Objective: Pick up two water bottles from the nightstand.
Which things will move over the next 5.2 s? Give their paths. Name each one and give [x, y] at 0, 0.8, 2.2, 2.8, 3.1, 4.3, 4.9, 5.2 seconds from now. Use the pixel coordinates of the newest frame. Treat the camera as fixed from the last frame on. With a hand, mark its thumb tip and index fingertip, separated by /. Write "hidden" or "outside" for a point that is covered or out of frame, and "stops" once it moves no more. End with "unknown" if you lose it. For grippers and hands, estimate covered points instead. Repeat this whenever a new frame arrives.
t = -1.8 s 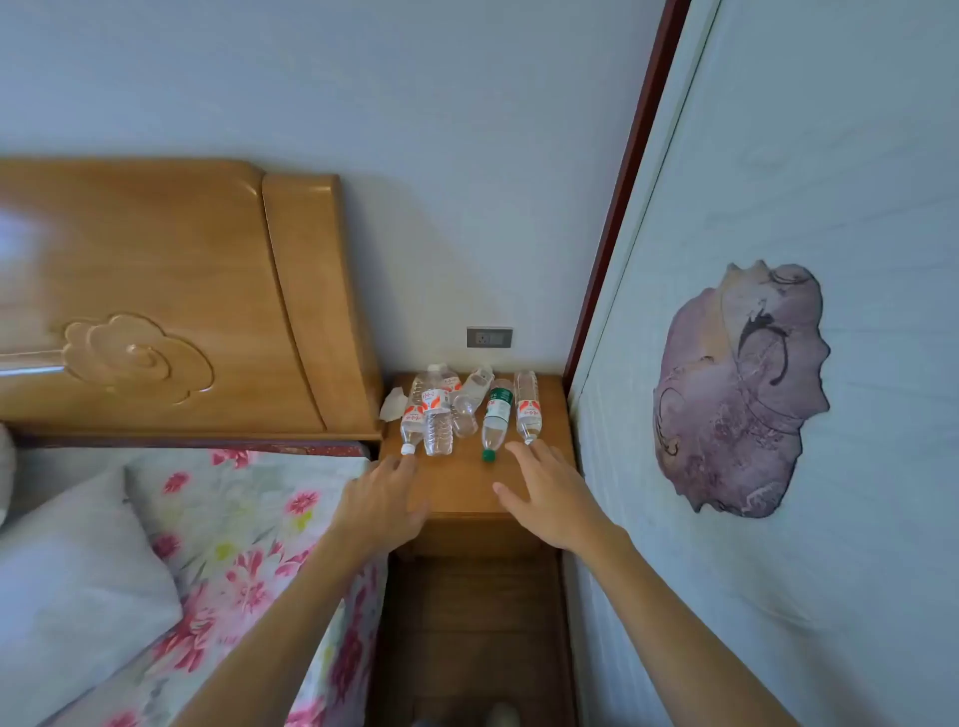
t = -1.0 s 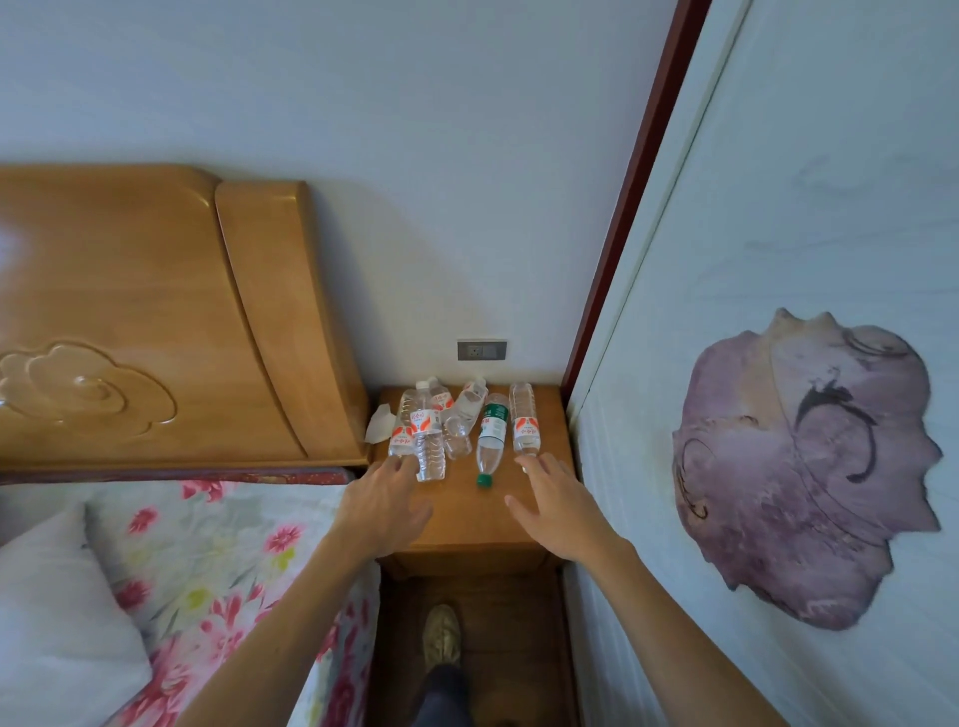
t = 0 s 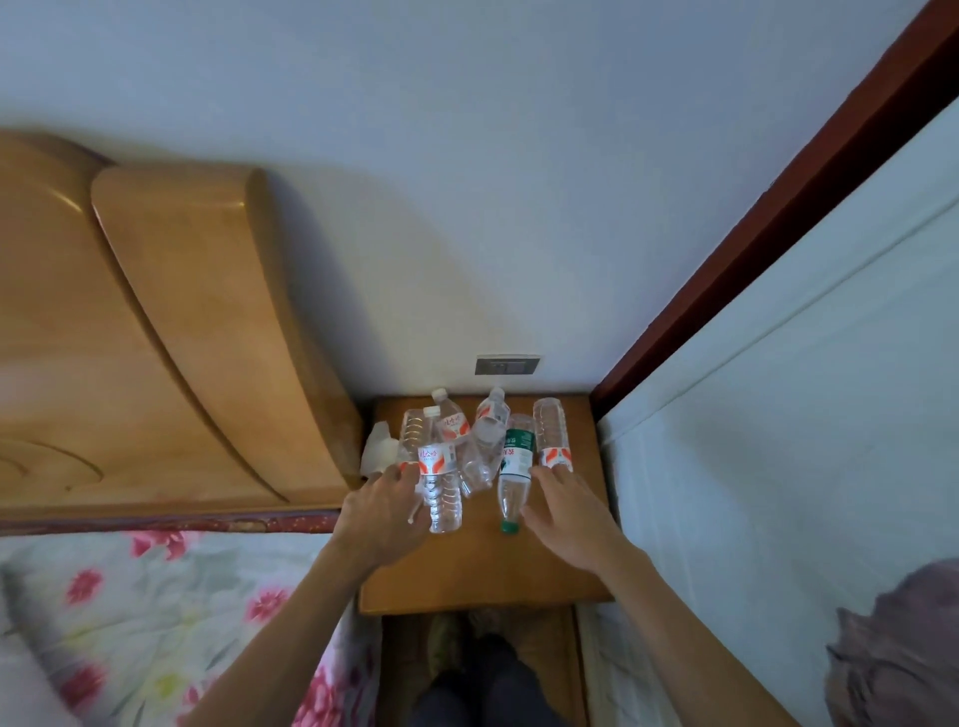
clear water bottle with white cap and red-white label: [439, 474] [439, 474] [440, 471] [437, 470] [427, 464] [370, 352] outside hidden
clear water bottle with white cap and red-white label: [489, 427] [489, 427] [488, 425] [485, 451] [489, 453] [465, 288] outside hidden
left hand: [436, 494]/[421, 465] [442, 474]/[421, 452] [452, 452]/[424, 431] [450, 460]/[435, 430] [443, 451]/[423, 421] [394, 351]/[333, 288] outside unknown
right hand: [518, 501]/[525, 465] [506, 456]/[509, 437] [467, 411]/[497, 414] [472, 432]/[478, 427] [471, 437]/[482, 424] [450, 315]/[469, 191] outside unknown

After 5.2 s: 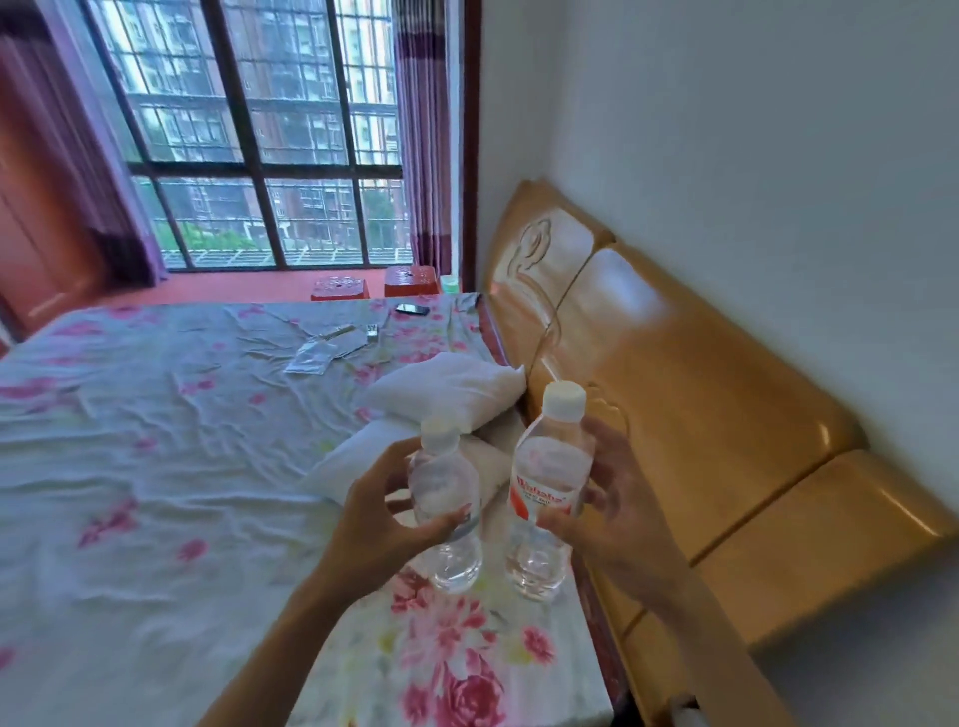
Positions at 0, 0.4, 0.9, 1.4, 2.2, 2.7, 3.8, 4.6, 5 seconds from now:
clear water bottle with white cap and red-white label: [445, 507] [172, 519] outside outside outside hidden hidden hidden hidden
clear water bottle with white cap and red-white label: [547, 493] [326, 503] outside outside outside outside hidden hidden hidden
left hand: [469, 520]/[439, 444] [206, 529]/[170, 456] outside outside outside unknown
right hand: [536, 511]/[568, 422] [324, 519]/[334, 423] outside outside outside outside unknown

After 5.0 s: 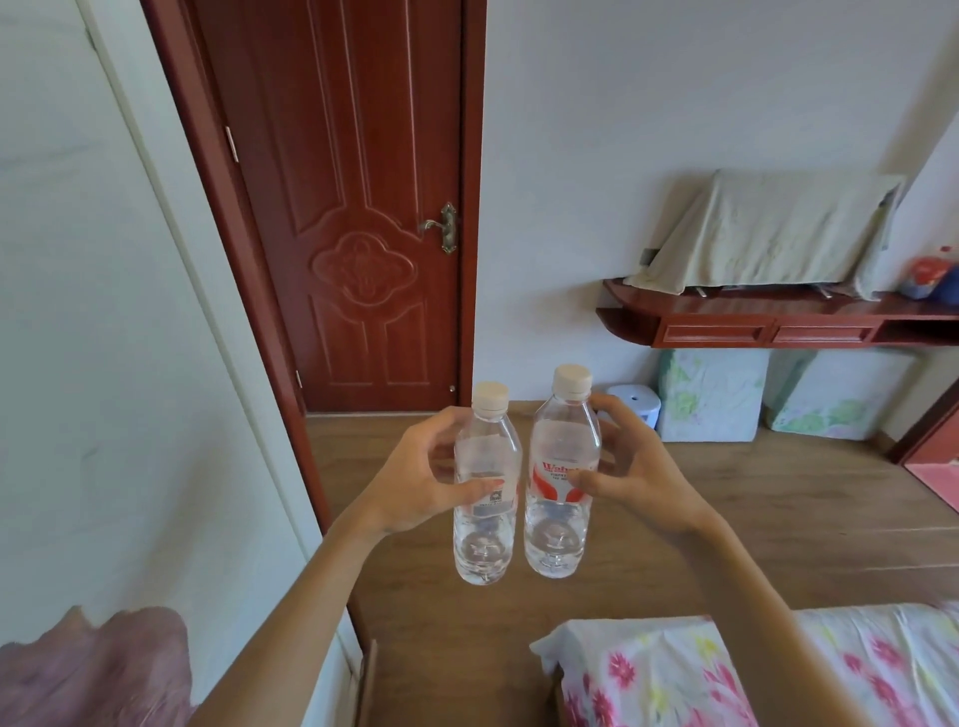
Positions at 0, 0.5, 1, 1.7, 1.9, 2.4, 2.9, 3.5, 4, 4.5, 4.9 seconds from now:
clear water bottle with white cap and red-white label: [485, 486] [482, 383] [482, 318] [438, 271] [422, 263] [391, 242] [352, 229] [260, 240] [184, 265] [132, 283] [148, 306]
clear water bottle with white cap and red-white label: [562, 475] [538, 377] [524, 318] [477, 264] [463, 249] [424, 238] [377, 232] [286, 232] [207, 248] [136, 266] [134, 283]
left hand: [499, 480]/[492, 417] [489, 380]/[485, 336] [486, 318]/[483, 282] [443, 271]/[439, 245] [426, 262]/[421, 239] [395, 242]/[387, 218] [357, 228]/[340, 210] [261, 239]/[241, 221] [187, 264]/[155, 246] [135, 278]/[91, 274] [150, 302]/[109, 303]
right hand: [564, 475]/[569, 405] [540, 373]/[543, 331] [527, 319]/[526, 281] [478, 259]/[482, 237] [460, 239]/[467, 225] [425, 235]/[422, 215] [379, 232]/[369, 212] [290, 232]/[274, 213] [212, 249]/[186, 229] [142, 268]/[101, 252] [141, 278]/[91, 280]

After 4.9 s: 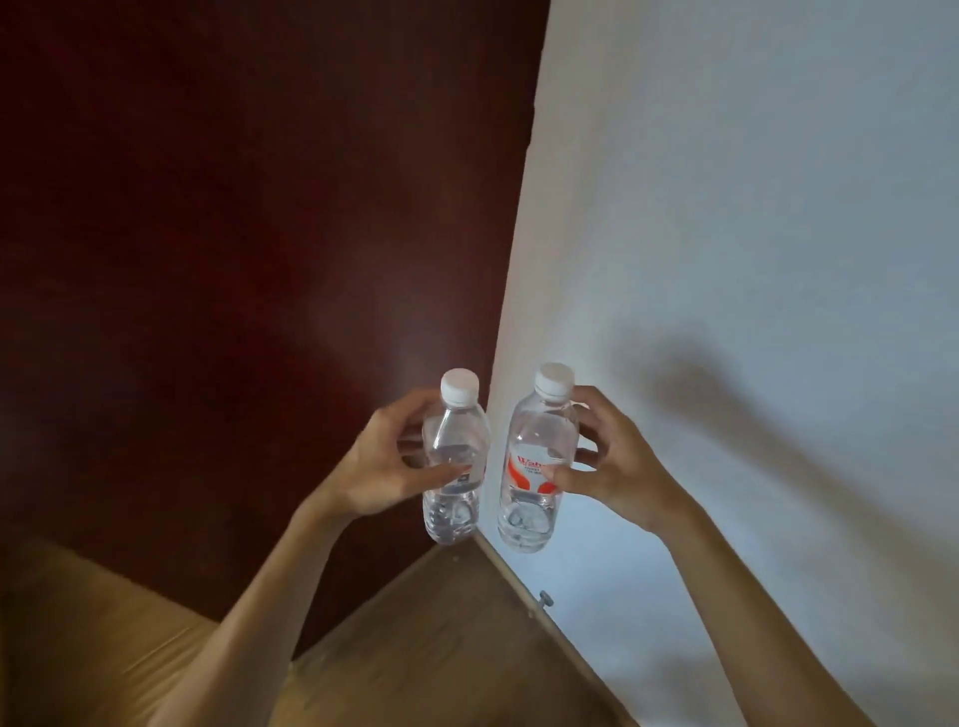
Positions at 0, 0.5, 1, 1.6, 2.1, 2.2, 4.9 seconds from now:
clear water bottle with white cap and red-white label: [454, 460] [297, 545] [193, 659] [217, 684] [269, 685] [276, 686] [328, 674]
clear water bottle with white cap and red-white label: [538, 460] [394, 514] [287, 617] [267, 642] [305, 646] [313, 646] hidden
left hand: [465, 466]/[460, 403] [311, 549]/[287, 482] [215, 664]/[174, 593] [229, 699]/[205, 639] [281, 696]/[259, 653] [287, 698]/[267, 657] [331, 683]/[325, 660]
right hand: [540, 471]/[546, 397] [406, 526]/[390, 445] [313, 624]/[286, 540] [297, 655]/[277, 582] [326, 657]/[304, 613] [331, 659]/[310, 618] unknown

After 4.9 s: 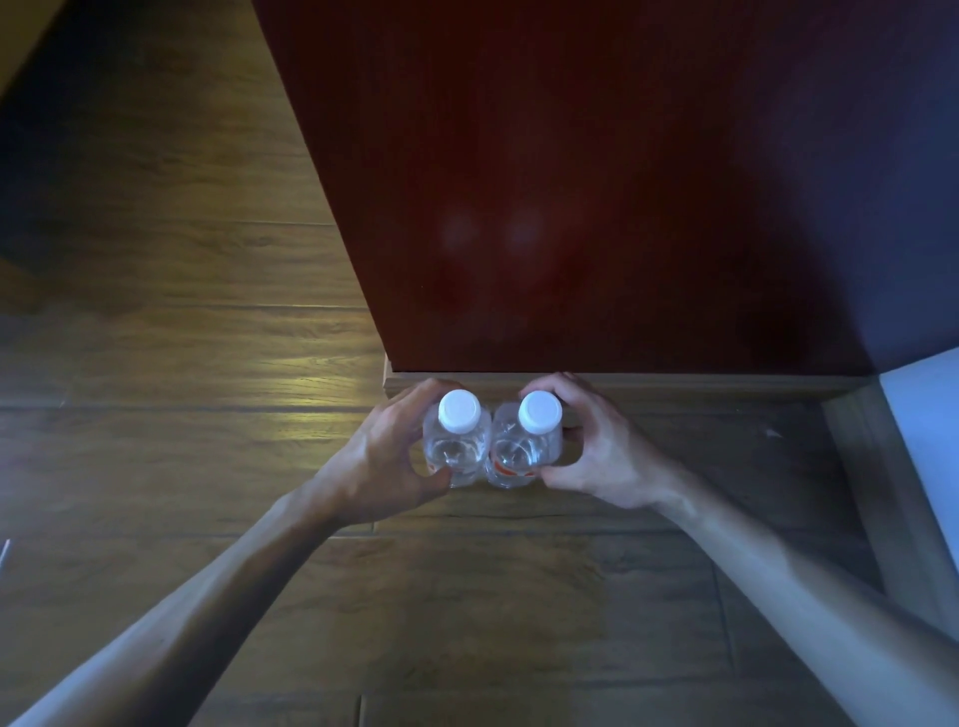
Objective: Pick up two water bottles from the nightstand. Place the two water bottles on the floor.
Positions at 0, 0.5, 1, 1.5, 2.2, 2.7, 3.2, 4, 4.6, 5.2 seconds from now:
left hand: [454, 462]/[467, 406] [455, 472]/[454, 374] [445, 581]/[386, 440] unknown

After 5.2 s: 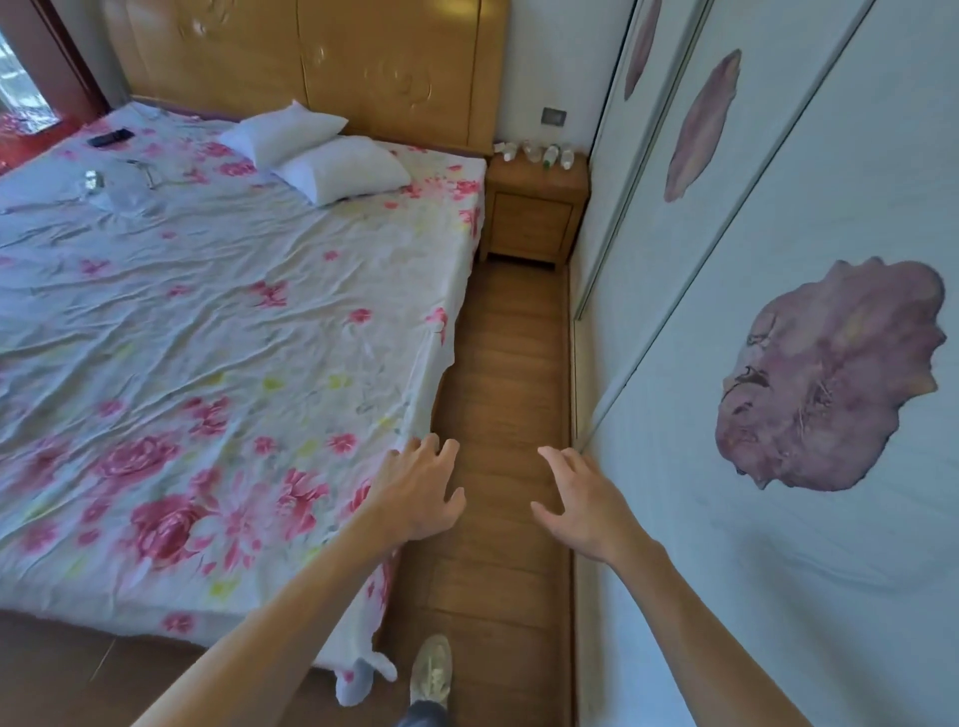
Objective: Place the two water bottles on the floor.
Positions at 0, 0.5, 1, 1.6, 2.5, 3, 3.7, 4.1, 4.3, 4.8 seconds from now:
left hand: [470, 482]/[455, 442] [473, 385]/[464, 353] [516, 302]/[507, 278] [536, 259]/[525, 240] [535, 178]/[529, 166] [547, 146]/[540, 138] [541, 117]/[534, 111] [538, 105]/[532, 99] [536, 101]/[531, 97] [539, 96]/[535, 93]
right hand: [529, 497]/[540, 440] [535, 405]/[548, 367] [557, 311]/[567, 282] [570, 268]/[579, 246] [563, 190]/[569, 175] [570, 161]/[574, 150] [563, 137]/[566, 128] [560, 117]/[565, 110] [558, 111]/[564, 105] [560, 100]/[565, 95]

